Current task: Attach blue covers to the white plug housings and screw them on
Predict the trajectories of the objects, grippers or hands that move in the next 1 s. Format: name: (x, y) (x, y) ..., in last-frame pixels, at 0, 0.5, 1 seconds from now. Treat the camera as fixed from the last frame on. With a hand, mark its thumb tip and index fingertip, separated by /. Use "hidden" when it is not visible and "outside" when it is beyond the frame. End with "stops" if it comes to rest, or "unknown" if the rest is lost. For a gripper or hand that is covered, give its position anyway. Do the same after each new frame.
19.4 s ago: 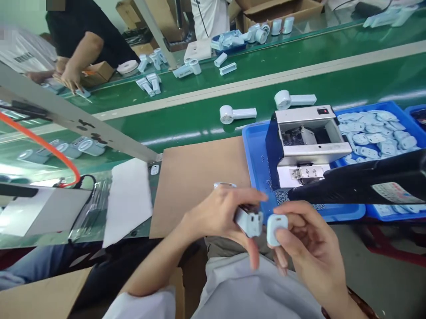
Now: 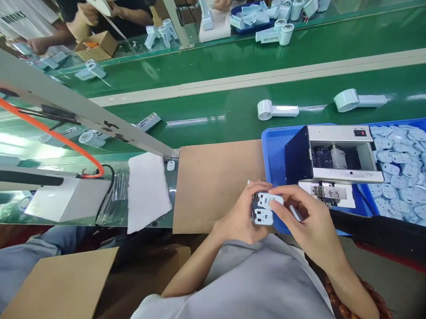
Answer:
light blue cover: hidden (302, 203) (283, 212)
left hand: (270, 228)/(270, 191) (274, 224)/(263, 209) (291, 245)/(268, 204)
right hand: (271, 200)/(269, 199) (288, 205)/(297, 205) (275, 210)/(277, 207)

